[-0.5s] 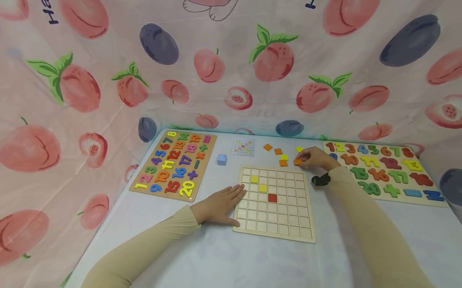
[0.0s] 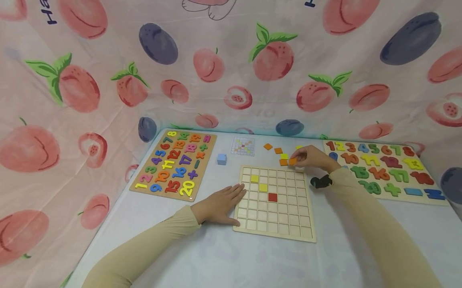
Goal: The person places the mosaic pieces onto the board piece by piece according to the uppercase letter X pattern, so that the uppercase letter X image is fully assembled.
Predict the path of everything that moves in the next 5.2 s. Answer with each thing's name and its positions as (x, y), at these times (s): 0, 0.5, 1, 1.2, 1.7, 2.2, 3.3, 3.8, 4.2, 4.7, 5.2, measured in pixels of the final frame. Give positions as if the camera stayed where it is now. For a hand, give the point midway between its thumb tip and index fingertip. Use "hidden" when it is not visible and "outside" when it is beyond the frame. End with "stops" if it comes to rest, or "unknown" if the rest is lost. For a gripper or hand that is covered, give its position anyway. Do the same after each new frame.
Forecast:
orange square mosaic tile: (292, 162) (286, 174) (282, 187) stops
right hand: (293, 163) (287, 176) (283, 188) (283, 188) (284, 190) (283, 190) (289, 165) (289, 160) (286, 159) (285, 162) (290, 160)

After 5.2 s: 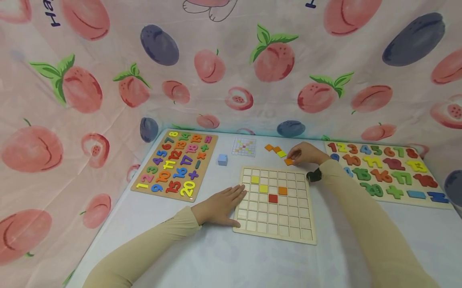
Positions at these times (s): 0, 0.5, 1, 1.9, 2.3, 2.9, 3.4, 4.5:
orange square mosaic tile: (289, 162) (292, 161) (293, 161) (294, 160) (295, 161) (295, 167) (292, 180) (292, 183)
right hand: (291, 161) (294, 162) (295, 162) (295, 161) (296, 162) (296, 169) (294, 180) (294, 184)

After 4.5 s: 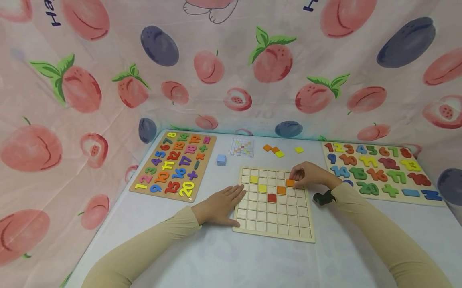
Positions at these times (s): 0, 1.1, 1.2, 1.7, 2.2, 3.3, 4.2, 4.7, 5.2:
orange square mosaic tile: (275, 150) (275, 150) (275, 150) (275, 150) (275, 150) (275, 150) (268, 158) (265, 160) (263, 160)
right hand: (293, 184) (293, 181) (293, 179) (291, 166) (284, 154) (276, 146) (268, 157) (266, 159) (266, 161)

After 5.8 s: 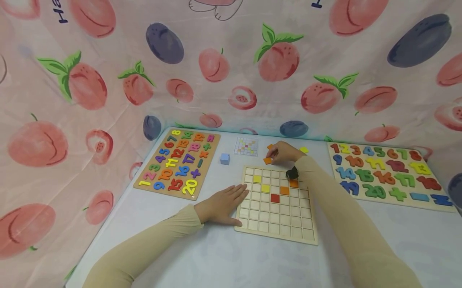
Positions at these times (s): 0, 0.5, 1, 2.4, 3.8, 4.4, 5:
orange square mosaic tile: (268, 161) (269, 160) (268, 159) (273, 167) (266, 202) (266, 204) (265, 206)
right hand: (271, 161) (272, 160) (270, 160) (275, 168) (268, 203) stops

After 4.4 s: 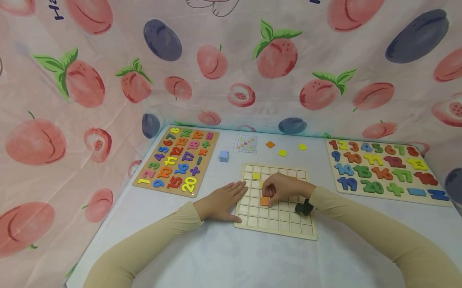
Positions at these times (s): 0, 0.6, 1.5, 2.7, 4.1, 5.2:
right hand: (268, 201) (266, 201) (272, 184) (275, 142) (271, 145) (270, 151)

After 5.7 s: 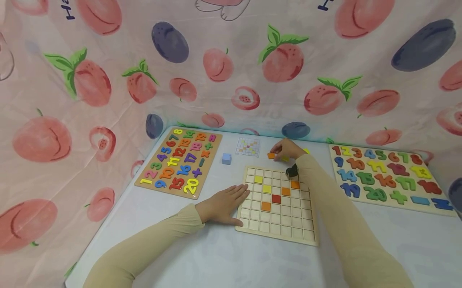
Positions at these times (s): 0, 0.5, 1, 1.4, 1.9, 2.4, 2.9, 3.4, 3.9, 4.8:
orange square mosaic tile: (271, 156) (273, 155) (274, 154) (276, 154) (277, 171) (267, 196) (258, 210) (257, 213) stops
right hand: (273, 156) (274, 157) (276, 155) (277, 156) (278, 173) (268, 197) (259, 211) (259, 213) (259, 212) (263, 209)

